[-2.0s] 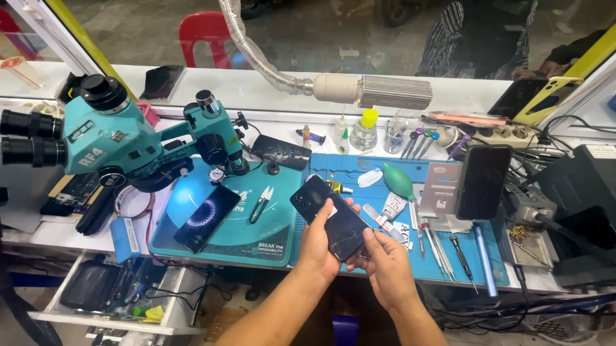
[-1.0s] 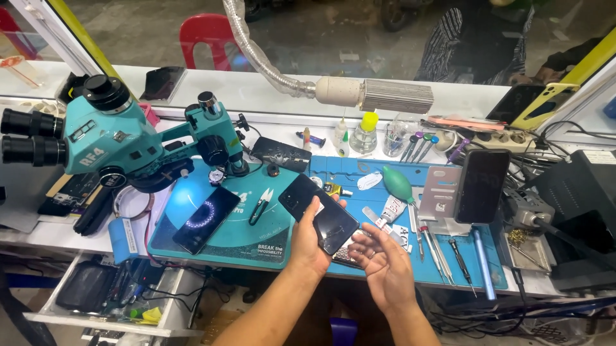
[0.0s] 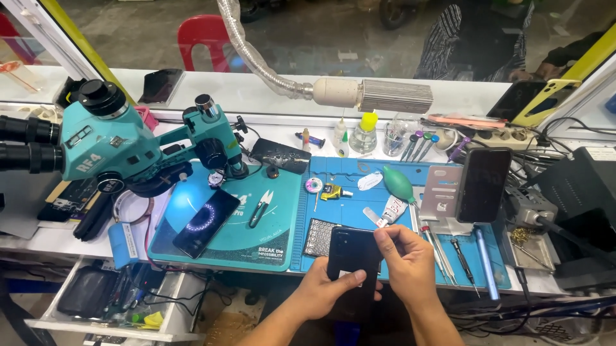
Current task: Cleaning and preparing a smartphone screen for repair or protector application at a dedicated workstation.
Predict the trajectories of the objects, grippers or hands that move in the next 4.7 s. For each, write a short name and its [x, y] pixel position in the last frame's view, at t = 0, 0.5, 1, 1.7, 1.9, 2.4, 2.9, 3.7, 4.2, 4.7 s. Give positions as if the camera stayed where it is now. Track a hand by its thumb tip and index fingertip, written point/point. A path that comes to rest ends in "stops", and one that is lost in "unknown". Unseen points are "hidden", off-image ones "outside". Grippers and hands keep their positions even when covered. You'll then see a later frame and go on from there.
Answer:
black smartphone with white sticker: [352, 272] [359, 273] [364, 271] [348, 265] [333, 253] [291, 238] [265, 224] [271, 220] [271, 225] [154, 328]
white tissue: hidden hidden hidden hidden hidden hidden hidden [405, 213] [348, 242] [242, 230]
black screen protector box: [337, 240] [337, 240] [337, 240] [337, 240] [337, 240] [337, 240] [337, 240] [337, 240] [342, 243] [228, 236]
left hand: [365, 272]/[374, 263] [370, 272]/[376, 276] [373, 269]/[367, 282] [362, 262]/[364, 249] [342, 246]/[343, 233] [295, 229]/[296, 220] [270, 217]/[270, 208] [276, 211]/[278, 202] [274, 219]/[278, 207] [148, 338]/[159, 306]
right hand: [378, 232]/[376, 243] [365, 229]/[366, 241] [364, 230]/[369, 245] [362, 215]/[355, 231] [366, 228]/[354, 226] [400, 252]/[395, 259] [473, 247]/[470, 244] [411, 241]/[416, 230] [344, 262]/[353, 261] [238, 258]/[233, 247]

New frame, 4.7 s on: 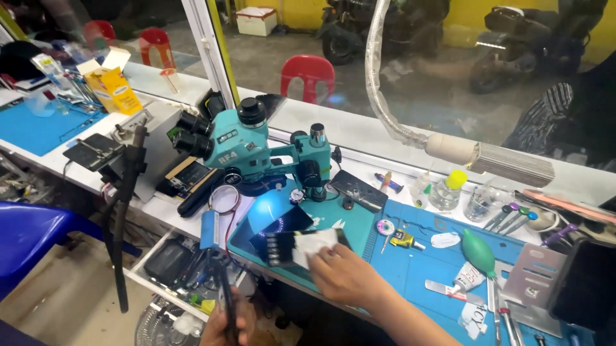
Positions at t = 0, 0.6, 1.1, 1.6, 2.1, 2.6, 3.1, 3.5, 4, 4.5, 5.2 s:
black smartphone with white sticker: [229, 308] [337, 250] [347, 241] [349, 241] [350, 240] [351, 242] [362, 245] stops
white tissue: [316, 246] [397, 285] stops
black screen protector box: [302, 248] [257, 228] stops
small translucent squeeze bottle: [421, 186] [421, 186] [421, 186] [419, 177] [416, 168] [444, 321] [451, 325] [459, 325] [468, 336] [480, 344] [468, 317]
left hand: [223, 314]/[237, 290] [344, 248]/[350, 234] [355, 236]/[357, 228] [358, 234]/[360, 228] [359, 233]/[362, 227] [360, 237]/[361, 228] [368, 239]/[372, 235] stops
right hand: [312, 271]/[309, 259] [421, 257]/[434, 246] [432, 174]/[439, 178] [427, 168]/[436, 169] [426, 162]/[434, 175] [450, 315]/[455, 309] [435, 329]/[450, 308] [439, 332]/[463, 318] [450, 343]/[472, 328] outside/[485, 337] [470, 310]/[465, 295]

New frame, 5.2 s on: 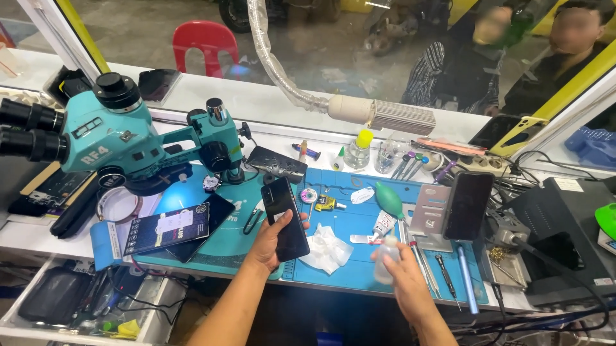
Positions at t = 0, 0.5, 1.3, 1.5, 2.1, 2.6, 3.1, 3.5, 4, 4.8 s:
black smartphone with white sticker: [285, 219] [285, 219] [284, 220] [293, 226] [336, 245] [350, 263] [354, 260] [332, 242] [354, 265] [318, 242]
white tissue: [326, 250] [326, 250] [337, 249] [364, 248] [366, 260] [380, 237] [384, 234] [370, 236] [412, 231] [351, 278]
small translucent squeeze bottle: [386, 261] [368, 199] stops
left hand: [290, 211]/[294, 206] [292, 211]/[293, 208] [289, 211]/[293, 208] [301, 217]/[302, 213] [352, 247]/[351, 243] [365, 266]/[362, 261] [370, 264]/[369, 259] [349, 245]/[339, 239] [369, 265]/[365, 256] [333, 238]/[330, 235]
right hand: [387, 256]/[382, 243] [357, 208]/[375, 196] [340, 256]/[342, 253] [369, 253]/[371, 246] [355, 254]/[365, 262] [372, 225]/[387, 244] [376, 225]/[392, 240] [364, 230]/[387, 246] [413, 214]/[428, 239] [337, 266]/[359, 281]

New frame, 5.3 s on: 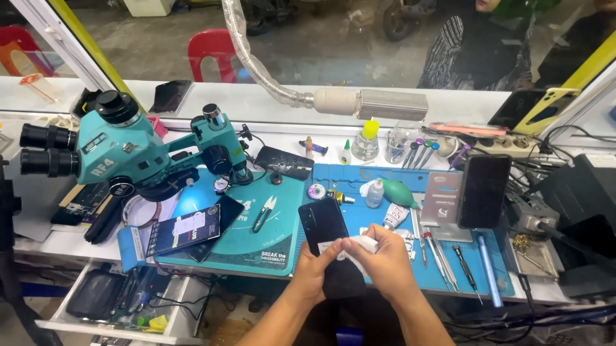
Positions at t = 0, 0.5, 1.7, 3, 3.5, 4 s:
black smartphone with white sticker: [330, 247] [330, 250] [345, 219] [341, 252] [345, 262] [343, 263]
white tissue: [357, 249] [361, 261] [396, 230] [366, 228] [374, 246] [397, 238]
left hand: [341, 241]/[339, 235] [339, 244]/[337, 236] [272, 205]/[324, 206] [353, 244]/[339, 219] [345, 243]/[346, 230] [351, 248]/[348, 235]
right hand: [344, 240]/[369, 253] [348, 249]/[370, 263] [389, 214]/[387, 220] [349, 222]/[367, 236] [362, 230]/[363, 232] [380, 227]/[383, 214]

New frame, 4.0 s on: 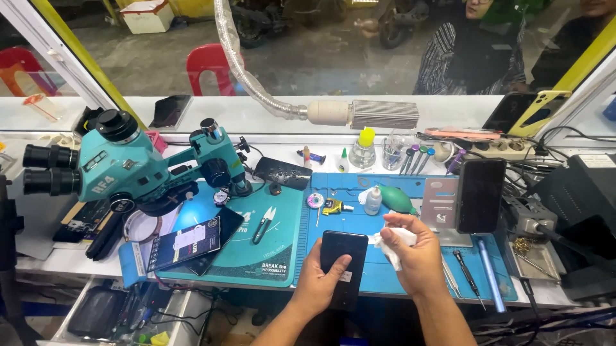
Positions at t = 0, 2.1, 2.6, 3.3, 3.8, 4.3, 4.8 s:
black smartphone with white sticker: [342, 270] [307, 229] [310, 233] [307, 234] [316, 232] stops
white tissue: [395, 243] hidden hidden [335, 278] [343, 273] [362, 256] [374, 236]
left hand: [348, 254]/[346, 242] [316, 217]/[298, 211] [315, 235]/[301, 206] [311, 222]/[301, 219] [318, 219]/[313, 215] [317, 216]/[320, 212] [322, 219]/[313, 207]

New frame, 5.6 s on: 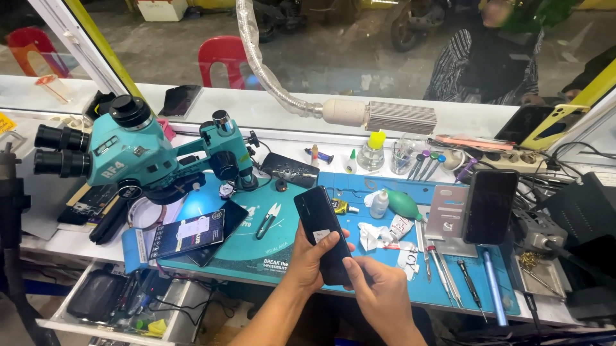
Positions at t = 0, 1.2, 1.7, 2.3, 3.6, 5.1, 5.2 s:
black smartphone with white sticker: [324, 235] [345, 224] [343, 222] [345, 223] [347, 223] [338, 226] [339, 224]
left hand: [338, 234]/[327, 216] [343, 217]/[348, 205] [314, 204]/[371, 222] [353, 224]/[363, 212] [355, 228]/[363, 213] [347, 229]/[352, 223] [347, 229]/[352, 223]
right hand: [346, 264]/[342, 265] [361, 257]/[357, 250] [360, 259]/[354, 243] [351, 268]/[357, 244] [369, 259]/[358, 247] outside outside

